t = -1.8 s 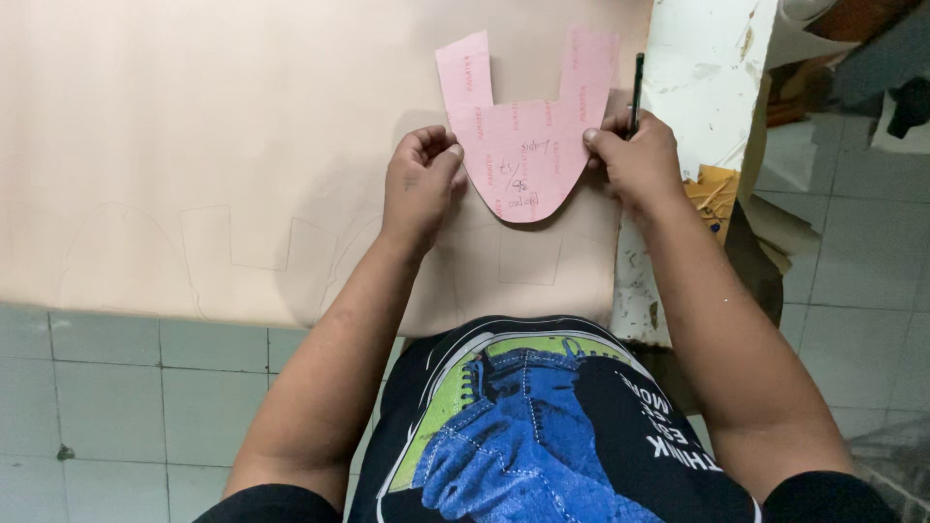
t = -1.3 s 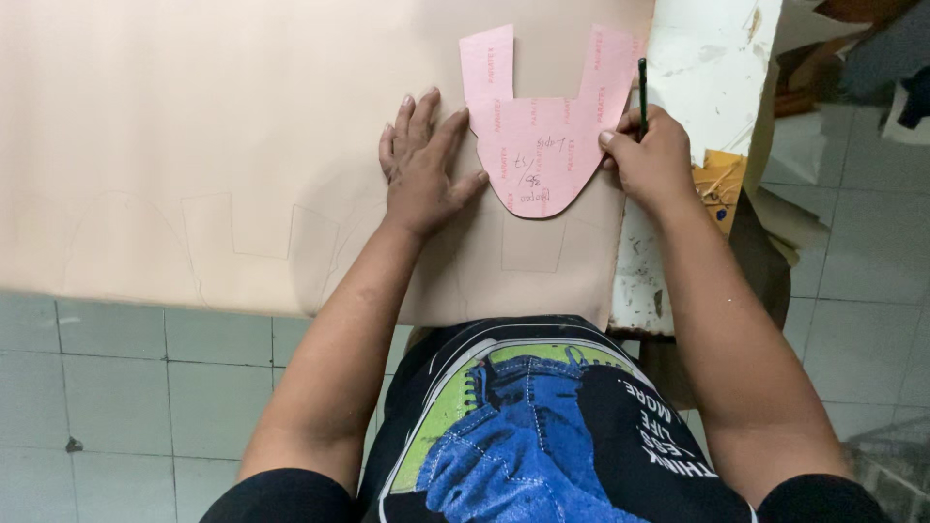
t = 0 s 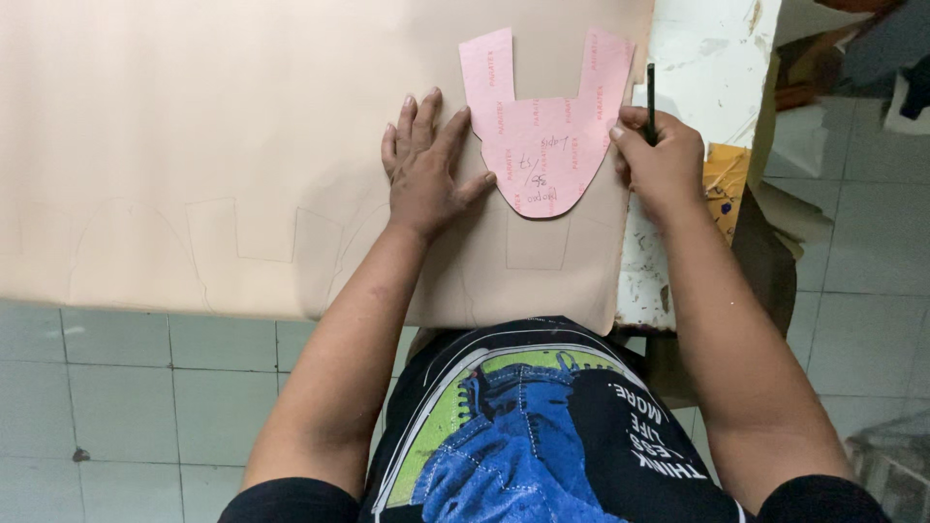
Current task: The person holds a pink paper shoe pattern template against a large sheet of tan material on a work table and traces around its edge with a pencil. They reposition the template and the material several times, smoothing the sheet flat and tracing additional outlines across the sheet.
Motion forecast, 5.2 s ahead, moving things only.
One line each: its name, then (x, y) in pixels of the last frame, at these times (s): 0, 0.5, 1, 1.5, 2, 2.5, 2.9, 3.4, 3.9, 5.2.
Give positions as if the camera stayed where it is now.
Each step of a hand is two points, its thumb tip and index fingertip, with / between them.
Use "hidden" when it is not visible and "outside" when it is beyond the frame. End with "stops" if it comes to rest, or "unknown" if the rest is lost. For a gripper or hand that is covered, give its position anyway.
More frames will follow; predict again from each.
dark pencil: (651, 105) (653, 103) (647, 112) (647, 113) (650, 111) (655, 108) (651, 52) (663, 32) stops
left hand: (491, 182)/(465, 114) (491, 184)/(463, 113) (497, 192)/(467, 111) stops
right hand: (614, 130)/(617, 121) (623, 131)/(617, 112) (603, 164)/(620, 111) (602, 163)/(621, 111) (607, 161)/(623, 112) (610, 153)/(621, 112) (617, 91)/(634, 49) (629, 65)/(633, 36) (631, 72)/(633, 45) (630, 78)/(641, 49)

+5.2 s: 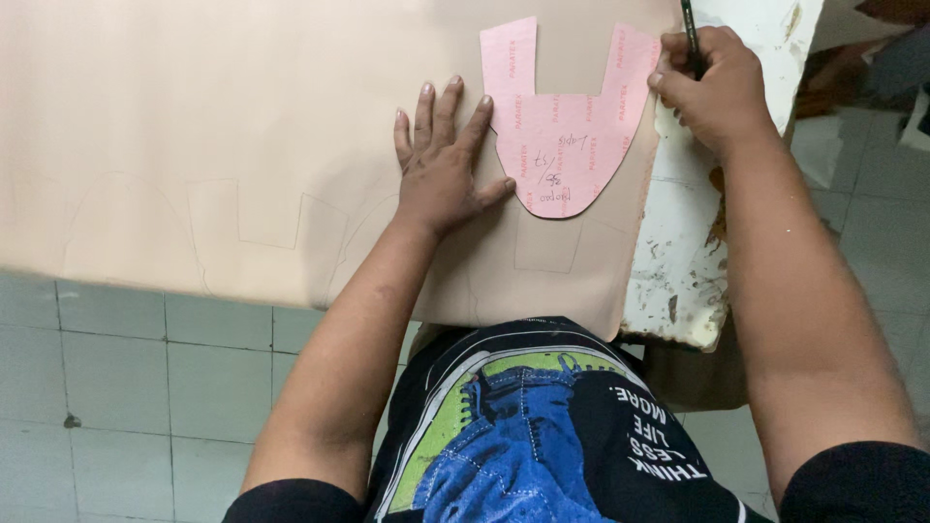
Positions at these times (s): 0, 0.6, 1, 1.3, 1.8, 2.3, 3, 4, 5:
pink paper shoe template: (564, 137) (559, 125) (548, 117) (554, 114) (570, 138) (572, 124) (570, 132) (578, 127) (567, 132)
dark pencil: (692, 38) (688, 20) (531, 137) (505, 152) (490, 25) outside outside outside (631, 221)
left hand: (511, 190)/(486, 103) (549, 174)/(544, 161) (573, 198)/(574, 169) (585, 203)/(597, 170) (543, 141)/(543, 106) (533, 156)/(532, 70) (559, 188)/(539, 112) (551, 144)/(590, 101) (534, 155)/(561, 89)
right hand: (655, 78)/(669, 47) (660, 51)/(674, 29) (513, 157)/(521, 155) (489, 173)/(503, 170) (472, 52)/(484, 47) outside outside outside (601, 207)/(609, 206)

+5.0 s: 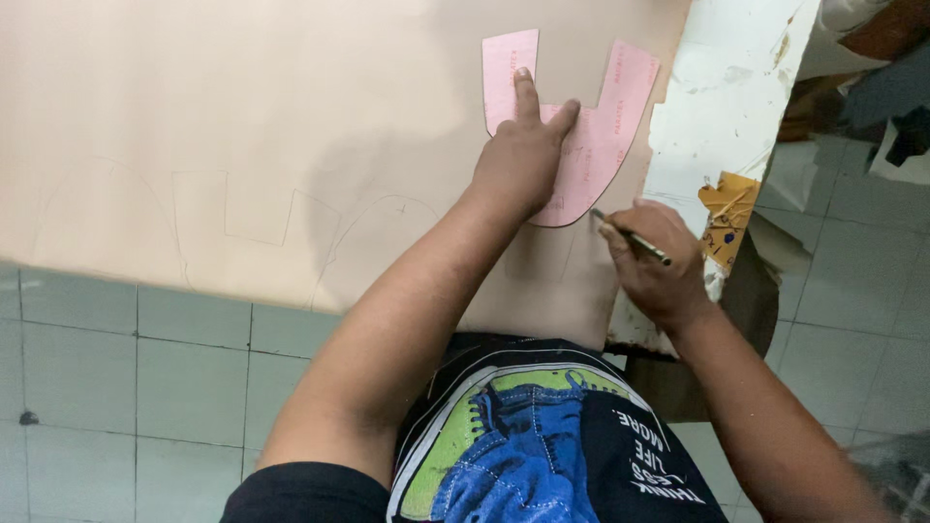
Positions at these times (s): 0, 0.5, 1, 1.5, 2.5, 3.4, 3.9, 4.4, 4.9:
pink paper shoe template: (571, 145) (567, 142) (570, 154) (571, 144) (431, 101) (428, 110) stops
dark pencil: (634, 238) (561, 218) (653, 87) (640, 198) (533, 190) (514, 189) stops
left hand: (537, 166)/(568, 102) (517, 156)/(527, 110) (511, 117)/(521, 81) (500, 66)/(519, 41) (349, 173)/(346, 141) (349, 188)/(344, 152) stops
right hand: (605, 223)/(612, 222) (530, 218)/(540, 214) (610, 124)/(614, 126) (590, 215)/(640, 194) (521, 212)/(530, 185) (495, 213)/(510, 175) stops

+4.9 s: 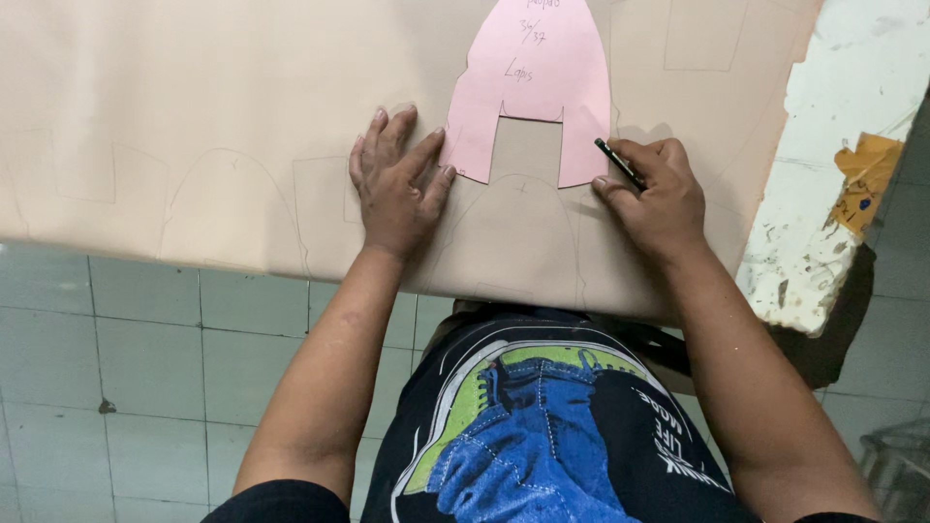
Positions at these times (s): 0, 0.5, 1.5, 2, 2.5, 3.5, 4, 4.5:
dark pencil: (620, 164) (620, 164) (619, 165) (608, 163) (632, 62) outside outside (685, 191)
left hand: (450, 173)/(441, 136) (452, 172)/(441, 137) (451, 174)/(441, 140) (498, 167)/(505, 139) (580, 176)/(566, 116) (580, 173)/(566, 108) (584, 177)/(572, 112) (570, 171)/(573, 118)
right hand: (596, 186)/(611, 147) (597, 185)/(611, 146) (595, 185)/(610, 146) (597, 184)/(610, 150) (589, 84)/(587, 85) outside outside (654, 185)/(657, 181)

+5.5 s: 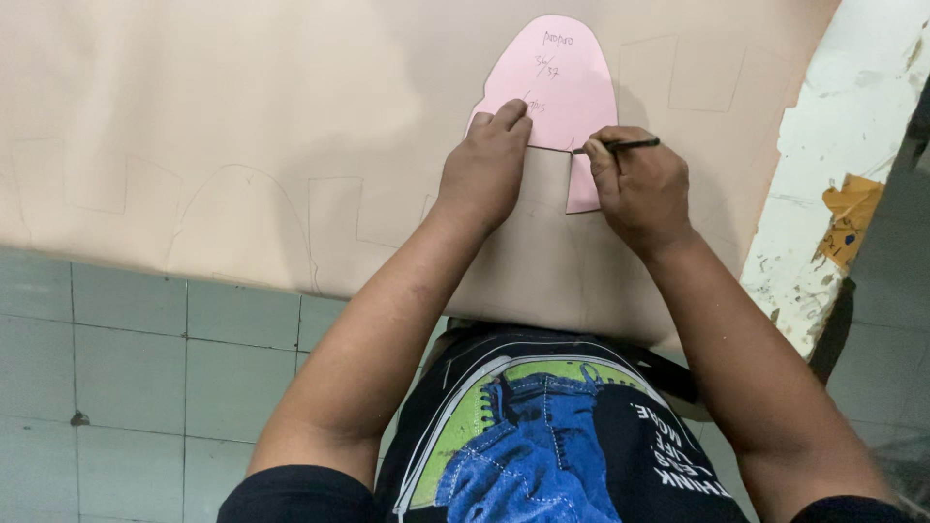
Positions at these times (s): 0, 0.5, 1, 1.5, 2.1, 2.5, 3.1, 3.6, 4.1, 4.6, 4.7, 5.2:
pink paper shoe template: (548, 108) (552, 103) (546, 108) (548, 106) (546, 104) (546, 104) (546, 104) (546, 104) (557, 107) (409, 104) (387, 125) (408, 124)
dark pencil: (618, 145) (559, 166) (547, 225) (513, 211) (649, 196) (660, 180) (648, 181) (644, 222) (622, 172) (587, 128) (531, 133) (521, 103)
left hand: (504, 155)/(524, 121) (504, 129)/(527, 101) (504, 122)/(524, 96) (507, 114)/(522, 94) (379, 256)/(364, 218) (379, 257)/(363, 218) (258, 193)/(236, 151) (263, 187)/(234, 144) (287, 207)/(243, 158) (265, 146)/(311, 145) (292, 127)/(326, 114) (362, 145)/(347, 119)
right hand: (589, 148)/(596, 148) (533, 164)/(536, 157) (521, 227)/(523, 217) (488, 209)/(485, 198) (645, 216)/(657, 205) (654, 213)/(660, 207) (646, 211)/(659, 198) (619, 235)/(675, 206) (592, 189)/(656, 167) (530, 141)/(530, 137) (496, 136)/(492, 132) (507, 134)/(511, 100)

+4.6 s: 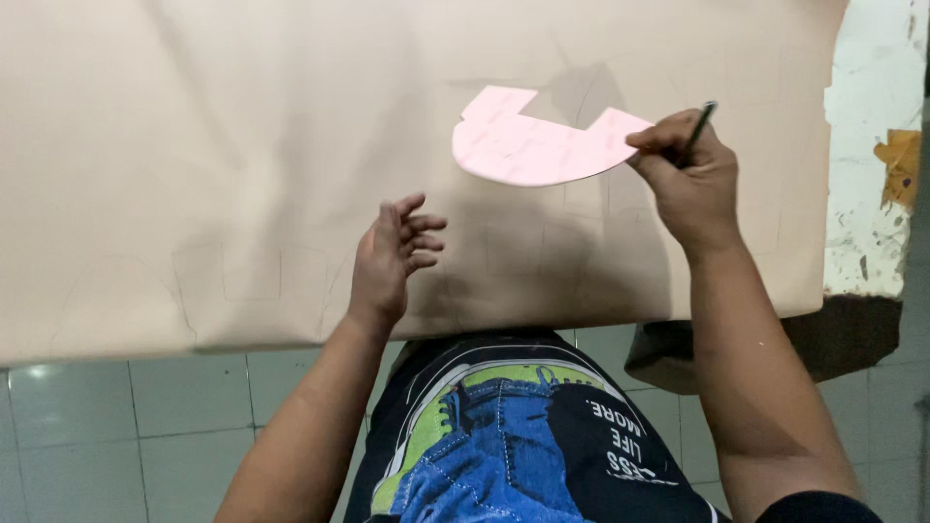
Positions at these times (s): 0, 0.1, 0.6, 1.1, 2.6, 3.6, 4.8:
pink paper shoe template: (541, 145) (518, 168) (503, 168) (498, 167) (508, 160) (504, 152) (506, 150)
dark pencil: (696, 134) (640, 149) (593, 130) (579, 128) (586, 63) (589, 59) (593, 64)
left hand: (392, 212)/(417, 205) (416, 190)/(429, 174) (461, 195)/(440, 176) (462, 197)/(441, 188) (498, 244)/(445, 175) (496, 236)/(438, 172) (500, 231)/(456, 176)
right hand: (637, 157)/(639, 153) (604, 159)/(602, 155) (586, 159)/(581, 129) (585, 164)/(568, 122) (570, 92)/(569, 81) (574, 87)/(569, 69) (577, 92)/(576, 64)

